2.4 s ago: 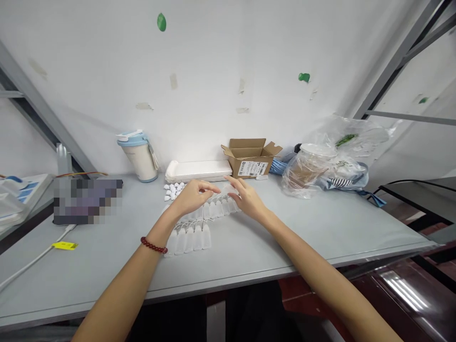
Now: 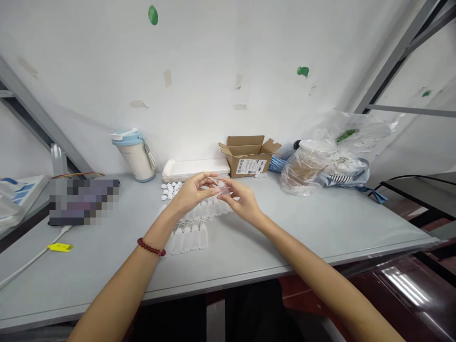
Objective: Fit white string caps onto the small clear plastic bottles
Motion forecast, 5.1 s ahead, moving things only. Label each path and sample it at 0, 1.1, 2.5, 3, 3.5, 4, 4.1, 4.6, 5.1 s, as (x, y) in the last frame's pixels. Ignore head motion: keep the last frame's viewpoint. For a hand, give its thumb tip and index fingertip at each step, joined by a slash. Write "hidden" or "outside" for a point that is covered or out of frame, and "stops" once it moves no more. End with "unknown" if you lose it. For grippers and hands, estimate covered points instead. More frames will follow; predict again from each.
small clear plastic bottle: (222, 188) (224, 193) (215, 231) (214, 233) stops
left hand: (221, 188)/(219, 176) (226, 201)/(225, 189) (218, 245)/(212, 229) (216, 245)/(211, 228) (209, 190)/(201, 202) (191, 191)/(198, 186) (191, 191)/(198, 185) (193, 184)/(203, 180) (197, 184)/(206, 181)
right hand: (218, 195)/(217, 179) (220, 192)/(224, 188) (223, 228)/(220, 230) (220, 231)/(218, 232) (218, 234)/(217, 235) (236, 195)/(234, 198) (246, 184)/(243, 185) (263, 183)/(257, 175) (263, 182)/(259, 176)

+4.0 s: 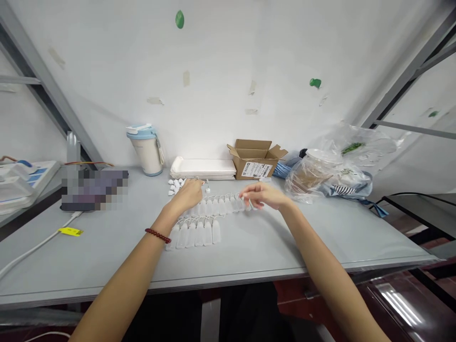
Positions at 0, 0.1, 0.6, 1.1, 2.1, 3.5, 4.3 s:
small clear plastic bottle: hidden hidden hidden (262, 183) (231, 190) (230, 187) (228, 190)
left hand: (197, 189)/(203, 184) (196, 189)/(204, 183) (199, 182)/(208, 179) (203, 183)/(211, 180) (213, 184)/(227, 181) (218, 183)/(228, 178) (220, 184)/(229, 183)
right hand: (242, 196)/(239, 199) (251, 186)/(248, 187) (266, 187)/(261, 178) (266, 186)/(262, 180) (228, 193)/(225, 186) stops

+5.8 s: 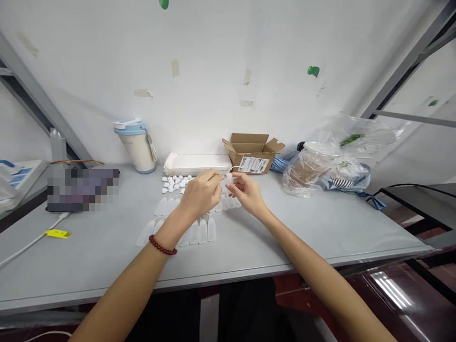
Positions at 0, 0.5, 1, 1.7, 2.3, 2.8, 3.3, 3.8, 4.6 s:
small clear plastic bottle: (229, 181) (234, 181) (229, 191) (227, 223) (223, 226) (218, 230) stops
small white cap: hidden hidden hidden hidden hidden hidden hidden (165, 180) (192, 186)
left hand: (216, 183)/(225, 181) (229, 192)/(233, 182) (230, 201)/(232, 193) (225, 243)/(226, 231) (222, 240)/(219, 226) (201, 184)/(205, 190) (179, 187)/(188, 186) (160, 183)/(169, 180) (185, 187)/(195, 188)
right hand: (226, 184)/(229, 177) (229, 183)/(231, 177) (225, 191)/(228, 191) (235, 224)/(232, 231) (233, 226)/(226, 231) (233, 217)/(229, 221) (260, 186)/(251, 185) (255, 190)/(252, 189) (254, 193)/(252, 195)

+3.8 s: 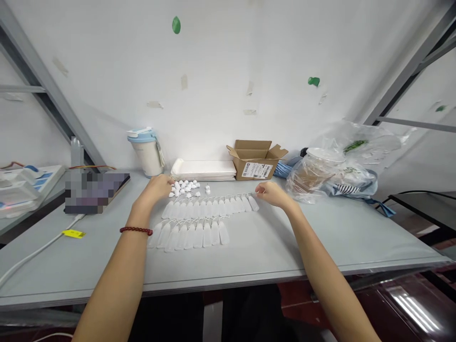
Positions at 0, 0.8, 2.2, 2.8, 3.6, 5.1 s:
small clear plastic bottle: (254, 203) (254, 204) (230, 202) (230, 193) stops
small white cap: (172, 184) (197, 190) (213, 187) (222, 187) stops
left hand: (167, 187)/(175, 184) (190, 191)/(200, 192) (217, 188)/(216, 188) (226, 189)/(230, 189) (228, 194)/(227, 199) (228, 184)/(226, 199)
right hand: (258, 195)/(255, 194) (258, 198)/(256, 199) (233, 210)/(234, 210) (230, 197)/(226, 200) (232, 186)/(231, 191) (234, 186)/(232, 188)

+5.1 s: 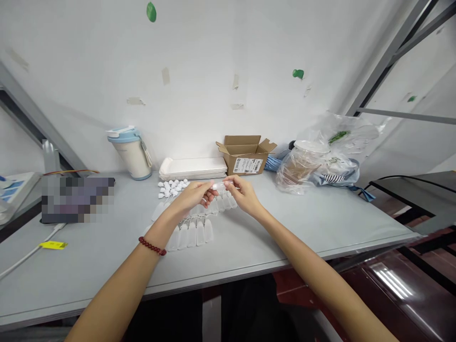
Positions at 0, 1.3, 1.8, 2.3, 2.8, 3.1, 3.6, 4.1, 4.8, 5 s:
small clear plastic bottle: (222, 187) (222, 188) (223, 185) (242, 173) (241, 178) stops
small clear plastic bottle: hidden hidden hidden (245, 198) (245, 198) (245, 198) (247, 199) (247, 195) (222, 187) (219, 186)
small white cap: (214, 187) (214, 192) (216, 186) (235, 172) (234, 177) stops
small white cap: hidden hidden hidden (199, 186) (201, 189) (200, 186) (201, 188) (201, 187) (210, 178) (212, 177)
left hand: (219, 181)/(218, 196) (221, 182)/(214, 199) (218, 184)/(216, 191) (194, 191)/(203, 191) (196, 191)/(205, 190) (194, 191)/(203, 190) (196, 194)/(204, 195) (198, 193)/(202, 198) (206, 181)/(212, 173) (207, 181)/(213, 174)
right hand: (225, 182)/(223, 185) (228, 179)/(227, 186) (229, 177)/(229, 183) (245, 174)/(244, 170) (246, 176)/(244, 169) (251, 186)/(244, 185) (246, 193)/(248, 193) (249, 199)/(253, 201) (221, 189)/(223, 190) (219, 191)/(220, 193)

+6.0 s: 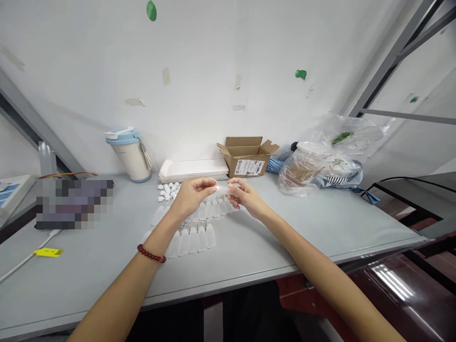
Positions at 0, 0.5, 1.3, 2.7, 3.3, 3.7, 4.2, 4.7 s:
small white cap: (217, 187) (217, 188) (219, 194) stops
left hand: (220, 187)/(217, 185) (221, 189)/(218, 188) (226, 192)/(222, 196) (226, 195)/(220, 206) (229, 191)/(220, 207) (231, 198)/(219, 203) (223, 183)/(222, 200) (226, 189)/(221, 203)
right hand: (228, 184)/(229, 185) (229, 182)/(233, 185) (230, 181)/(234, 185) (230, 183)/(236, 192) (230, 182)/(234, 193) (229, 183)/(237, 198) (231, 183)/(230, 188) (230, 184)/(232, 193)

